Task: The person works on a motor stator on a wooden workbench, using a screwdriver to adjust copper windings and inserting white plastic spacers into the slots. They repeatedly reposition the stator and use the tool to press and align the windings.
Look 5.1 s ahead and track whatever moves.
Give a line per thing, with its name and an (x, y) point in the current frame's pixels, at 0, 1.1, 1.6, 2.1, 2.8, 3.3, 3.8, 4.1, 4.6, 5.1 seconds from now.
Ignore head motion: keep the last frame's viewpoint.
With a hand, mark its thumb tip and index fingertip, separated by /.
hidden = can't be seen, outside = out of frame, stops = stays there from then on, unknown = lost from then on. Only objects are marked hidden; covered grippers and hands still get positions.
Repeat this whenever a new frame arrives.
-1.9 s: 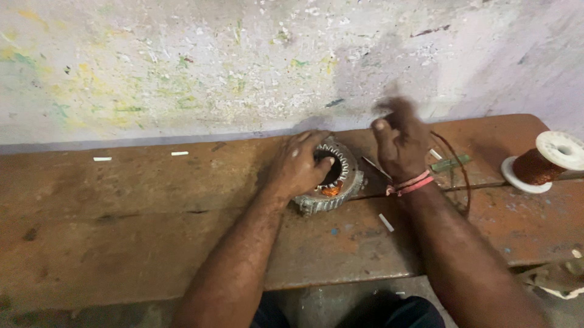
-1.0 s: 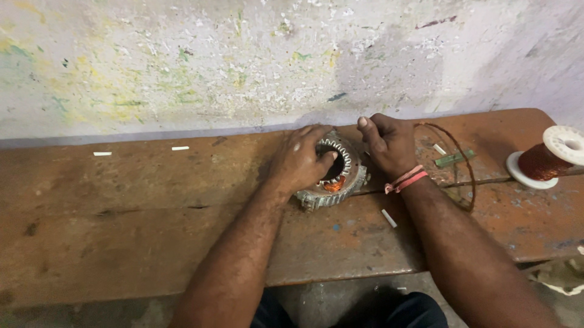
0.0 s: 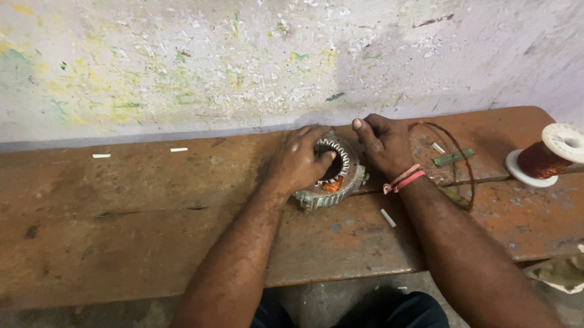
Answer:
grey metal motor stator: (328, 169) (323, 169) (326, 162) (335, 160) (339, 173) (341, 181) (328, 187) (329, 187) (325, 183) (325, 183)
left hand: (332, 156)/(326, 128) (313, 156)/(291, 143) (311, 145)/(298, 124) (328, 151)/(320, 124) (333, 190)/(324, 141) (296, 154)/(294, 141) (289, 183)/(313, 163) (284, 173)/(311, 173) (266, 163)/(291, 161) (274, 173)/(294, 165)
right hand: (356, 122)/(362, 136) (335, 156)/(343, 143) (353, 139)/(350, 132) (366, 140)/(349, 128) (386, 145)/(356, 144) (330, 226)/(352, 183) (363, 218)/(363, 208) (347, 223)/(352, 216) (336, 229)/(344, 219) (330, 236)/(338, 226)

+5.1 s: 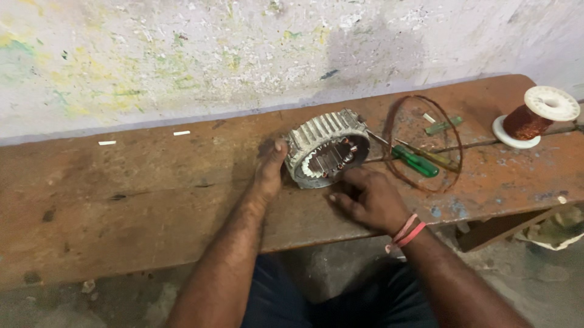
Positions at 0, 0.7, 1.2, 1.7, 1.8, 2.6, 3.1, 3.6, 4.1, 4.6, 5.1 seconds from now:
yellow-handled screwdriver: (430, 157) (430, 157) (431, 154) (457, 125) (465, 127) (361, 200) (360, 199) (357, 199) (362, 200) (358, 197) (356, 193)
left hand: (279, 143)/(296, 138) (279, 149)/(295, 144) (286, 146)/(289, 150) (280, 144)/(289, 153) (278, 144)/(288, 149) (285, 150)/(294, 151) (283, 149)/(300, 145) (283, 149)/(306, 144) (319, 176)/(314, 147) (310, 155)/(300, 137) (310, 157)/(308, 141)
right hand: (335, 198)/(342, 189) (347, 192)/(355, 185) (446, 159)/(446, 154) (457, 148)/(467, 127) (457, 146)/(466, 128) (366, 209)/(368, 202) (363, 208)/(365, 199) (361, 210)/(362, 199) (365, 209)/(367, 197) stops

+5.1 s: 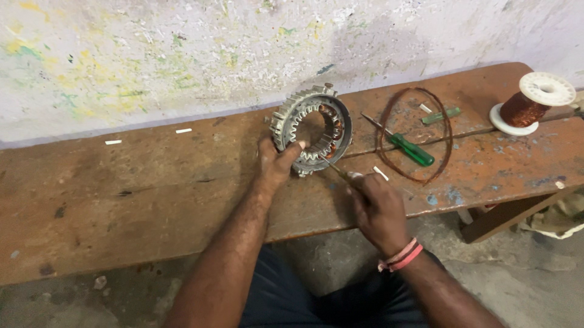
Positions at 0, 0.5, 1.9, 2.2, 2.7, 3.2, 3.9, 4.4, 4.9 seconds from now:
left hand: (301, 146)/(299, 131) (300, 144)/(299, 132) (301, 146)/(298, 134) (301, 147)/(300, 133) (307, 156)/(297, 131) (305, 160)/(295, 131) (304, 160)/(298, 138) (306, 160)/(298, 134) (270, 111)/(276, 116)
right hand: (352, 190)/(353, 181) (354, 191)/(352, 181) (346, 193)/(348, 186) (346, 196)/(346, 185) (348, 191)/(352, 185) (347, 197)/(350, 189) (348, 196)/(348, 186) (345, 199)/(348, 193) (345, 197)/(348, 191)

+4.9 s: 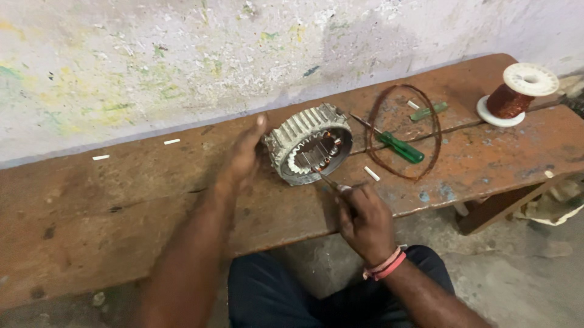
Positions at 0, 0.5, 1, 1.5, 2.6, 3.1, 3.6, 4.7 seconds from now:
left hand: (261, 121)/(267, 124) (283, 116)/(300, 131) (284, 120)/(303, 136) (283, 119)/(303, 135) (281, 120)/(302, 135) (282, 118)/(302, 134) (283, 121)/(303, 133) (301, 183)/(294, 143)

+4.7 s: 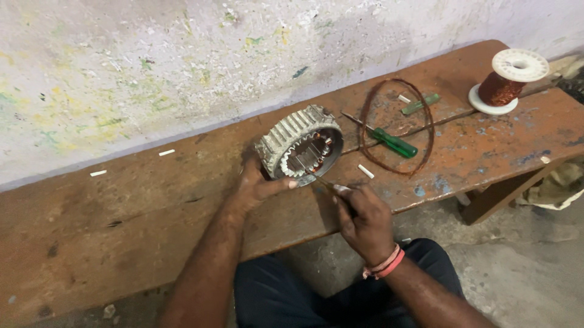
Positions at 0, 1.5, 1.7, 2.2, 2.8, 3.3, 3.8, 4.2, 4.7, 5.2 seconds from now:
yellow-handled screwdriver: (336, 189) (330, 192) (338, 187) (325, 199) (309, 167) (305, 168) (388, 162) (337, 193) hidden hidden
white plastic spacer strip: hidden hidden hidden hidden hidden hidden (365, 153) (382, 164) stops
left hand: (293, 184)/(284, 143) (288, 181)/(290, 152) (289, 182)/(286, 149) (292, 179)/(287, 150) (290, 179)/(288, 155) (290, 178)/(290, 155) (291, 183)/(283, 140) (281, 178)/(288, 147) (275, 177)/(286, 145) (281, 180)/(294, 150)
right hand: (338, 199)/(337, 187) (322, 198)/(321, 188) (325, 189)/(324, 174) (322, 201)/(322, 189) (312, 170)/(310, 160) (303, 169)/(306, 161) (381, 158)/(394, 140) (339, 191)/(333, 173) (342, 229)/(332, 217) (340, 195)/(351, 174)

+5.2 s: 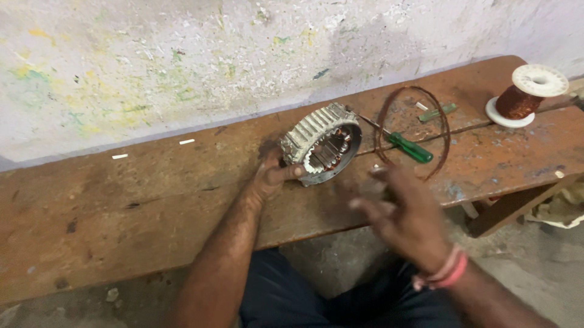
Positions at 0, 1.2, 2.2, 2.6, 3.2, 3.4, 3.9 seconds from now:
yellow-handled screwdriver: hidden hidden (447, 158) (461, 145) (490, 138) (490, 142) (488, 144)
left hand: (303, 174)/(316, 147) (300, 168)/(314, 145) (333, 135)/(319, 133) (349, 118)/(317, 133) (304, 119)/(313, 111) (289, 145)/(304, 132) (292, 149)/(304, 144)
right hand: (360, 192)/(373, 173) (536, 143)/(547, 130) (437, 152)/(440, 146) (447, 145)/(452, 138) (485, 142)/(491, 138) (485, 141)/(494, 124) (336, 190)/(342, 184)

